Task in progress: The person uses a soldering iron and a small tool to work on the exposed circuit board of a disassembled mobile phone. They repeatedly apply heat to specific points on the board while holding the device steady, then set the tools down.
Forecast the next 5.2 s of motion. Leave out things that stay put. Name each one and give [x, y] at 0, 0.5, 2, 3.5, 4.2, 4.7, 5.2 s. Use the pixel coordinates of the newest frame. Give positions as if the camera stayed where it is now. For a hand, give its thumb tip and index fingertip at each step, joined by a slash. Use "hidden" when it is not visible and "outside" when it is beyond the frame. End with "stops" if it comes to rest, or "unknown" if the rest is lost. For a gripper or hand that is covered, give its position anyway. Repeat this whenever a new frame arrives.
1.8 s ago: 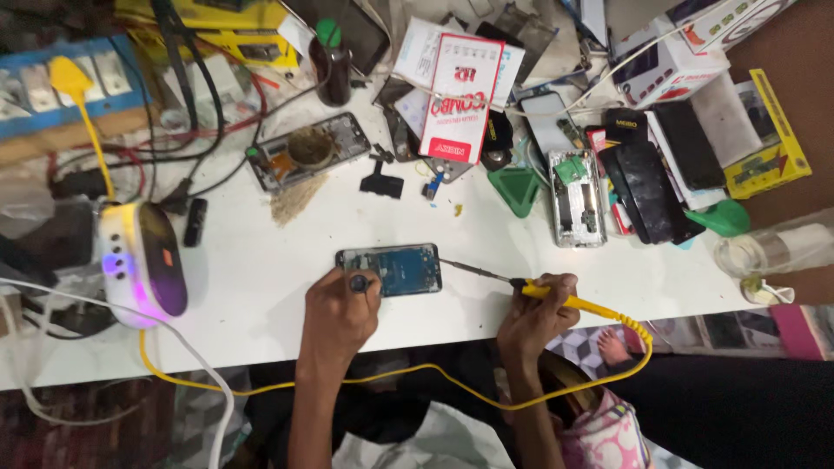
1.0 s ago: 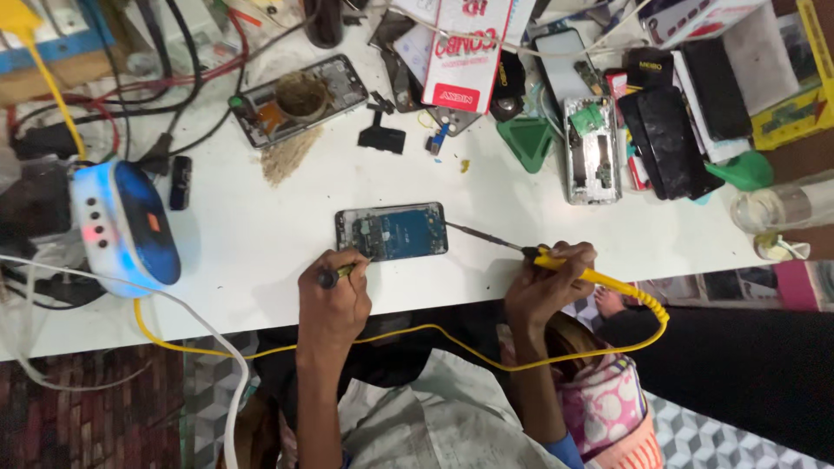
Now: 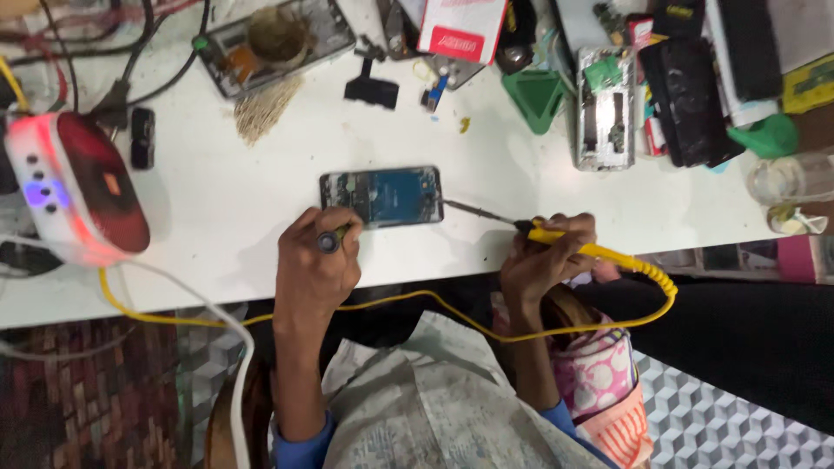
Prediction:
small black and yellow screwdriver: [336, 236] [359, 240] [342, 240] [343, 235] [342, 243] stops
right hand: [588, 237]/[557, 233] [573, 218]/[549, 231] [585, 227]/[548, 235] [576, 213]/[546, 224] [577, 210]/[544, 225] [577, 211]/[541, 224] [579, 213]/[552, 220]

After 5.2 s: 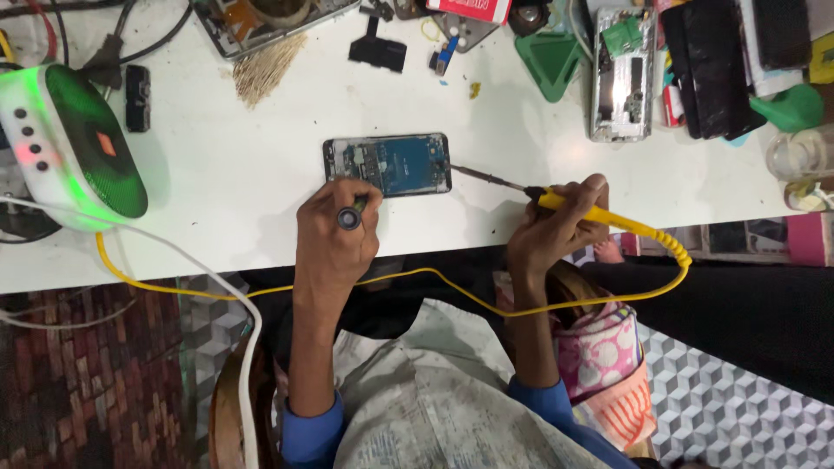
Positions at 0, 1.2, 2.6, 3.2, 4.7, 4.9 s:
yellow soldering iron: [560, 203] [513, 124] [568, 182] [565, 188] [520, 139] [514, 145]
right hand: [602, 184]/[572, 192] [474, 116]/[490, 126] [608, 171]/[568, 180] [603, 177]/[564, 185] [506, 110]/[504, 129] [486, 127]/[495, 139]

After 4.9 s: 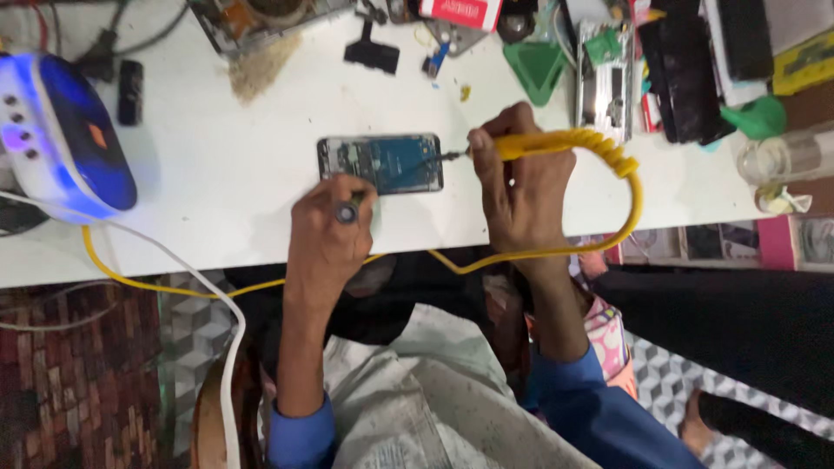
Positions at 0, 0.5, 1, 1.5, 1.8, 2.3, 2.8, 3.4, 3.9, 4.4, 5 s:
yellow soldering iron: [506, 147] [520, 153] [526, 173] [576, 163] [568, 171] [568, 181] [560, 180] stops
right hand: [481, 129]/[487, 142] [500, 133]/[503, 153] [530, 148]/[531, 155] [609, 147]/[586, 155] [608, 172]/[584, 161] [611, 159]/[581, 174] [604, 153]/[573, 172] stops

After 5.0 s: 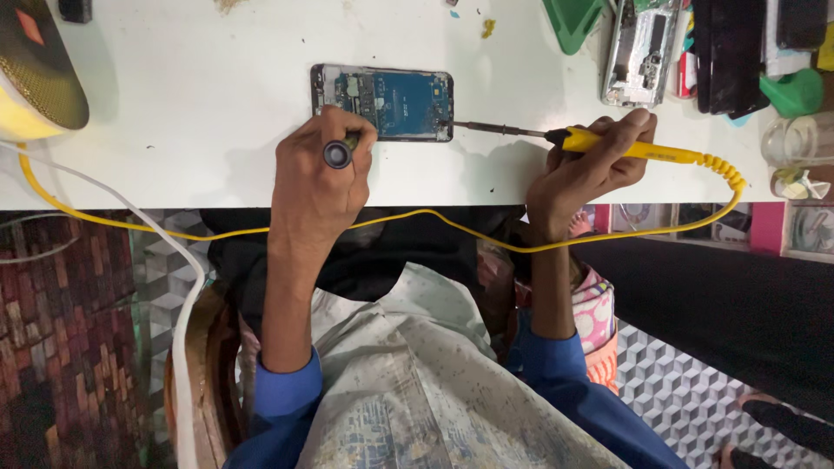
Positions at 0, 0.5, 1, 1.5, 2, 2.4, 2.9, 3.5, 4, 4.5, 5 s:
yellow soldering iron: [586, 142] [585, 142] [584, 145] [582, 144] [582, 147] [581, 149] [543, 145] [526, 111] [651, 62] outside outside
right hand: [647, 118]/[602, 135] [645, 119]/[603, 138] [637, 128]/[602, 138] [638, 124]/[601, 139] [637, 128]/[610, 125] [632, 133]/[599, 148] [545, 108]/[543, 126] [490, 81]/[488, 73] [704, 74]/[664, 56] outside outside

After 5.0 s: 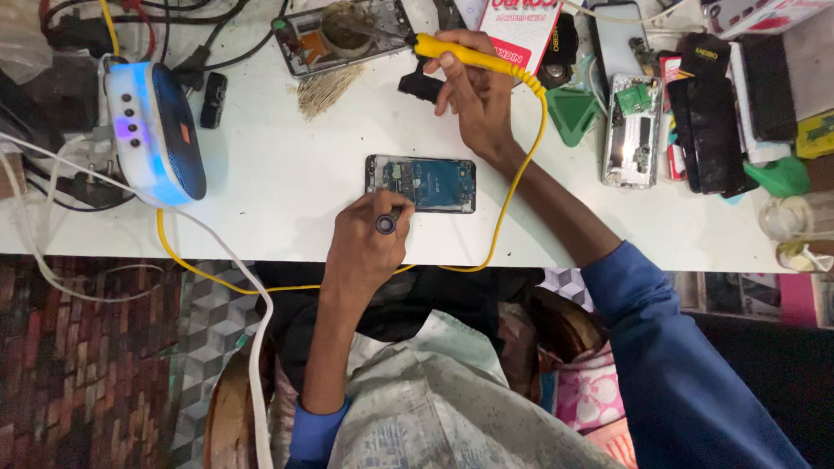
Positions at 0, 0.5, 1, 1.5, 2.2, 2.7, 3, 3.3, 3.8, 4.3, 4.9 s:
yellow soldering iron: [438, 50] [427, 53] [555, 81] [594, 228] [582, 235] [579, 235] [576, 236] [574, 233] [575, 235] [560, 224] [547, 212]
small black and yellow screwdriver: [391, 218] [393, 218] [396, 216] [394, 214] [394, 210] [396, 210] [399, 212] [400, 210] [396, 210] [396, 207] [383, 189]
left hand: [411, 209]/[400, 208] [409, 211]/[403, 207] [415, 208]/[404, 206] [411, 209]/[405, 205] [414, 205]/[404, 205] [414, 204]/[407, 200] [412, 209]/[409, 203] [407, 207]/[407, 199] [414, 205]/[405, 200] [411, 207]/[405, 202] [403, 192]/[400, 191]
right hand: [448, 57]/[442, 36] [435, 68]/[428, 42] [591, 94]/[564, 76] [636, 224]/[608, 226] [623, 230]/[596, 233] [616, 228]/[593, 234] [617, 225]/[592, 232] [614, 228]/[589, 237] [615, 227]/[590, 235] [596, 208]/[572, 222] [560, 187]/[547, 194]

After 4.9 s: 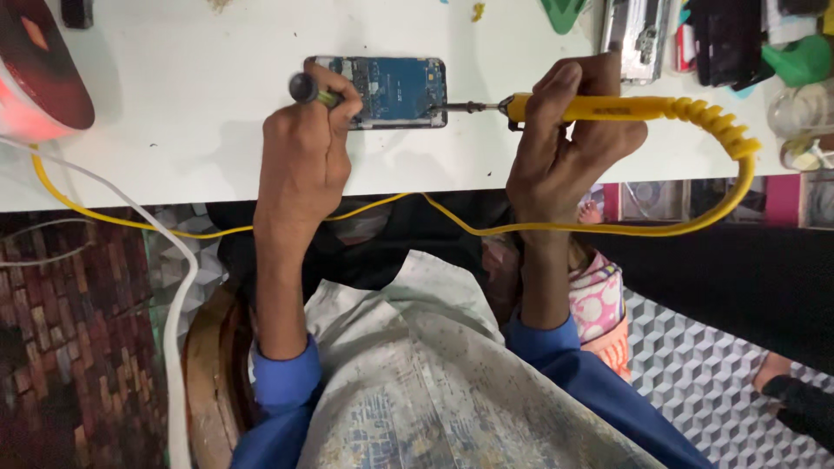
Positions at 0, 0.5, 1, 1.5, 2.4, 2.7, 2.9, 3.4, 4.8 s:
yellow soldering iron: [542, 108] [536, 117] [519, 127] [599, 129] [589, 130] [584, 130] [581, 130] [576, 129] [549, 106]
small black and yellow screwdriver: [321, 95] [316, 96] [329, 100] [328, 105] [327, 109] [326, 109] [329, 107] [331, 107] [338, 103]
left hand: [348, 97]/[346, 96] [343, 100]/[341, 95] [358, 100]/[344, 101] [355, 101]/[342, 102] [366, 100]/[344, 103] stops
right hand: [563, 67]/[544, 82] [557, 66]/[535, 98] [541, 91]/[550, 47] [652, 137]/[629, 119] [642, 125]/[615, 125] [634, 123]/[609, 121] [635, 124]/[609, 122] [627, 113]/[603, 113] [595, 77]/[583, 71]

